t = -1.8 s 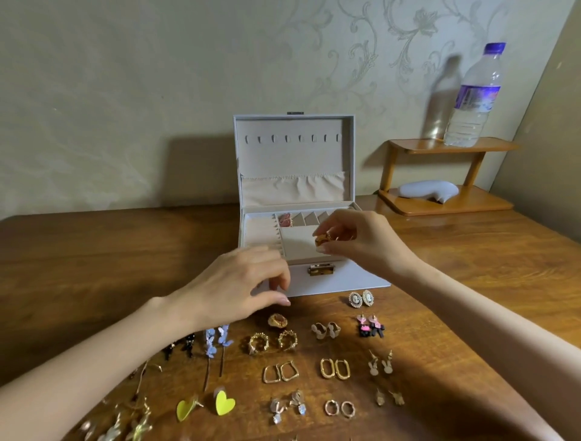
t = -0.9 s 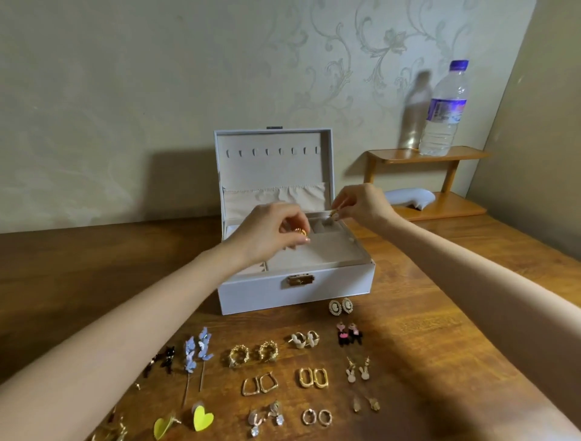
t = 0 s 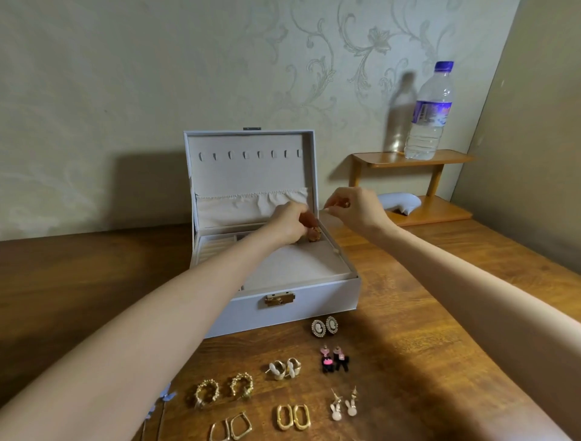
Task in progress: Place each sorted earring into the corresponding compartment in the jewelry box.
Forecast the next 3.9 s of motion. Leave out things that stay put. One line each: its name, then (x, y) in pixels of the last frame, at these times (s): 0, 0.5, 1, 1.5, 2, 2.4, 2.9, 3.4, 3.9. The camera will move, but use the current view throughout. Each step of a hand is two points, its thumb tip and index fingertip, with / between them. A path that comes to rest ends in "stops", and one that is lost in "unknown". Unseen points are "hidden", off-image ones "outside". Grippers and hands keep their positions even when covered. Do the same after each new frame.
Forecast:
oval cameo earring: (319, 328) (319, 328) (319, 328) (317, 324) (286, 223) (285, 225) (294, 220) (305, 235) (302, 236)
oval cameo earring: (331, 325) (331, 325) (331, 325) (330, 324) (296, 221) (302, 233) (300, 235) hidden hidden
left hand: (313, 234)/(314, 226) (310, 224)/(315, 214) (323, 322)/(318, 306) (319, 313)/(323, 304) (283, 225)/(278, 224) (284, 225)/(282, 220) (291, 221)/(289, 215) (276, 218)/(279, 217) (274, 225)/(279, 224)
right hand: (328, 208)/(327, 208) (337, 224)/(334, 222) (342, 291)/(336, 284) (331, 323)/(327, 319) (298, 224)/(303, 222) (299, 229)/(312, 222) (296, 218)/(293, 214) (308, 230)/(316, 225) (310, 230)/(315, 225)

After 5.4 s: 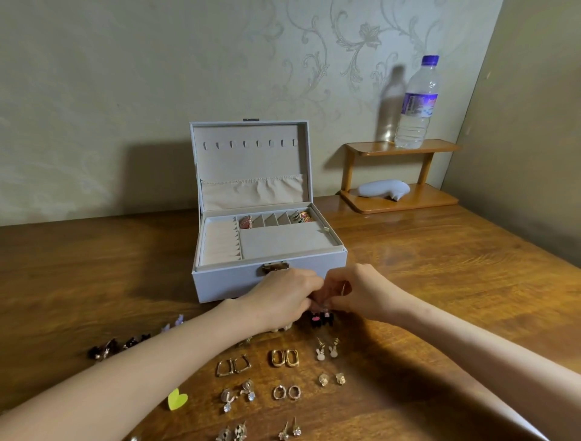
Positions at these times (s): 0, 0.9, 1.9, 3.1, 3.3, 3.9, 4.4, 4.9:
pink and black earring: (315, 317) (285, 231) (272, 212) (268, 215) (268, 215) (276, 219) (278, 219) (272, 212)
pink and black earring: (327, 316) (314, 232) (286, 217) (281, 212) (283, 212) (286, 220) hidden hidden
left hand: (310, 297)/(310, 297) (288, 222)/(288, 220) (273, 200)/(274, 200) (270, 201)/(269, 202) (270, 201)/(269, 203) (271, 211)/(277, 211) (270, 213)/(280, 212) (269, 201)/(267, 188)
right hand: (326, 305)/(323, 300) (315, 225)/(307, 224) (285, 213)/(288, 209) (278, 207)/(286, 206) (280, 206)/(284, 207) (285, 215)/(288, 213) (302, 205)/(288, 204) (274, 205)/(274, 202)

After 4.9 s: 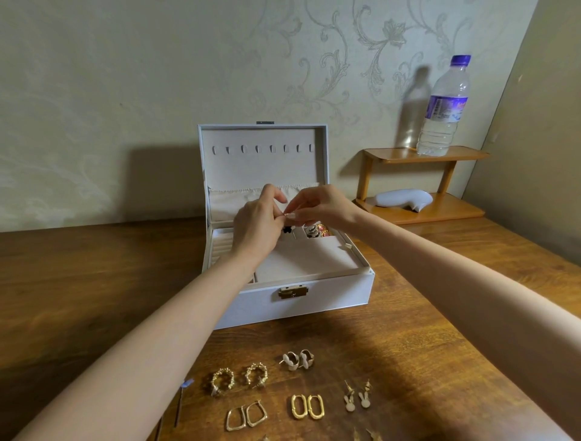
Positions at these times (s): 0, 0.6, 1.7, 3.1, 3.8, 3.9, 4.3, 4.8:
pink and black earring: (287, 225) (284, 213) hidden (285, 230) (286, 231) stops
pink and black earring: hidden hidden (306, 217) (303, 234) stops
left hand: (284, 212)/(282, 198) (287, 212)/(284, 205) (287, 214)/(286, 208) (288, 229)/(295, 231) (290, 231)/(297, 235) (289, 230)/(297, 234) (289, 231)/(292, 241) (285, 225)/(289, 210)
right hand: (290, 217)/(290, 214) (309, 231)/(303, 226) (308, 212)/(310, 210) (323, 229)/(305, 228) (328, 226)/(309, 232) (329, 224)/(308, 231) (317, 229)/(304, 225) (315, 226)/(304, 227)

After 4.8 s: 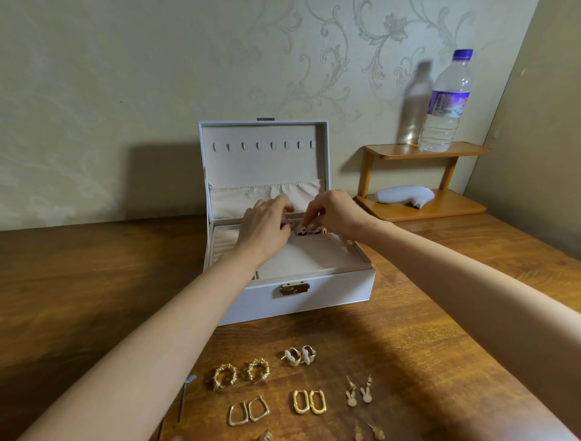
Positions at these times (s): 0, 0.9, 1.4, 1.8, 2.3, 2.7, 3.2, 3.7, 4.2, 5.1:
small hoop earring with white charm: (291, 356) (291, 356) (291, 356) (291, 356) (291, 356) (291, 356) (293, 354) (295, 297) (273, 213) (266, 213)
small hoop earring with white charm: (308, 355) (308, 355) (308, 355) (308, 355) (308, 355) (308, 355) (308, 355) (320, 277) (297, 214) (291, 216)
left hand: (285, 222)/(289, 207) (288, 218)/(293, 214) (276, 215)/(293, 214) (278, 213)/(298, 211) (280, 211)/(297, 206) (293, 302)/(292, 280) (297, 354)/(300, 323) (303, 302)/(301, 284) (281, 214)/(278, 207) (271, 213)/(266, 208)
right hand: (316, 223)/(304, 224) (301, 222)/(302, 215) (316, 217)/(299, 219) (312, 216)/(302, 215) (312, 220)/(309, 219) (313, 283)/(307, 276) (304, 362)/(293, 338) (322, 280)/(317, 269) (302, 216)/(301, 211) (290, 216)/(289, 212)

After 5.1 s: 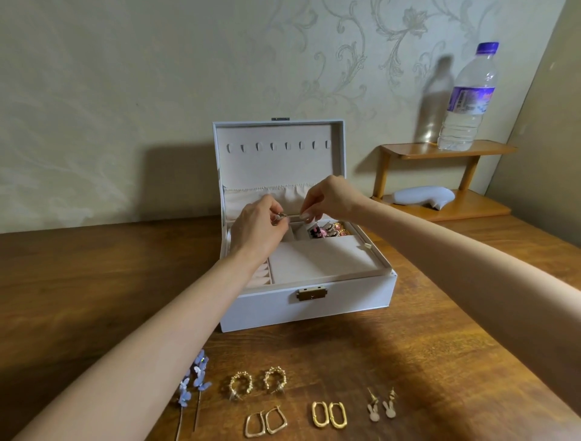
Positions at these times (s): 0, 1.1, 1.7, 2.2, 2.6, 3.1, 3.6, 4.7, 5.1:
small hoop earring with white charm: (281, 216) (280, 217) (290, 217) (296, 214) (300, 217) (299, 216) (296, 219) (299, 219) (301, 215)
small hoop earring with white charm: (306, 218) (303, 227) (301, 228) (302, 233) stops
left hand: (286, 215)/(280, 210) (289, 217)/(282, 211) (289, 222)/(290, 210) (287, 224)/(294, 212) (296, 214)/(298, 209) (291, 219)/(295, 212) stops

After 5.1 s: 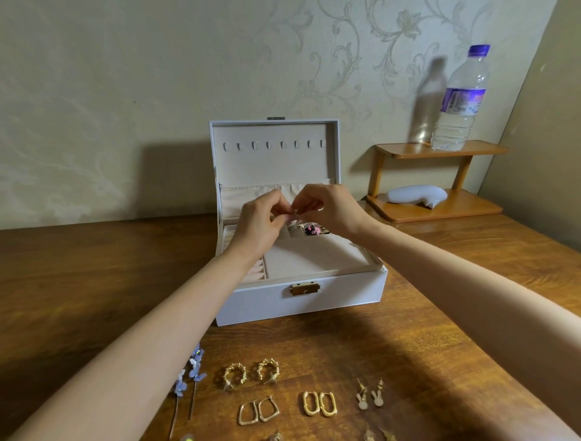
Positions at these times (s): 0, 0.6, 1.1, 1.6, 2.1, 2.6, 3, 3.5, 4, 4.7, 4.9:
small hoop earring with white charm: (295, 213) (295, 210) (294, 208) (293, 218) (300, 224) (302, 227) (300, 230) (299, 230) (299, 235) (299, 235) hidden
textured gold hoop earring: (234, 375) (234, 375) (234, 375) (234, 375) (234, 375) (234, 375) (234, 375) (234, 375) (234, 375) (239, 372) (256, 311)
textured gold hoop earring: (268, 370) (268, 370) (268, 370) (268, 370) (268, 370) (268, 370) (268, 370) (268, 370) (268, 370) (274, 365) (283, 278)
left hand: (289, 217)/(289, 213) (292, 213)/(289, 208) (291, 211)/(286, 200) (288, 207)/(289, 205) (274, 205)/(278, 207) (275, 204)/(278, 206) (275, 203)/(278, 206) (281, 204)/(283, 202) (261, 313)/(256, 301) (258, 381)/(245, 362) (264, 314)/(258, 302)
right hand: (302, 220)/(296, 208) (301, 218)/(298, 206) (305, 210)/(299, 198) (296, 219)/(296, 213) (302, 225)/(301, 221) (306, 226)/(305, 224) (303, 231)/(302, 227) (304, 230)/(305, 225) (292, 295)/(287, 283) (270, 364)/(268, 353) (290, 277)/(283, 271)

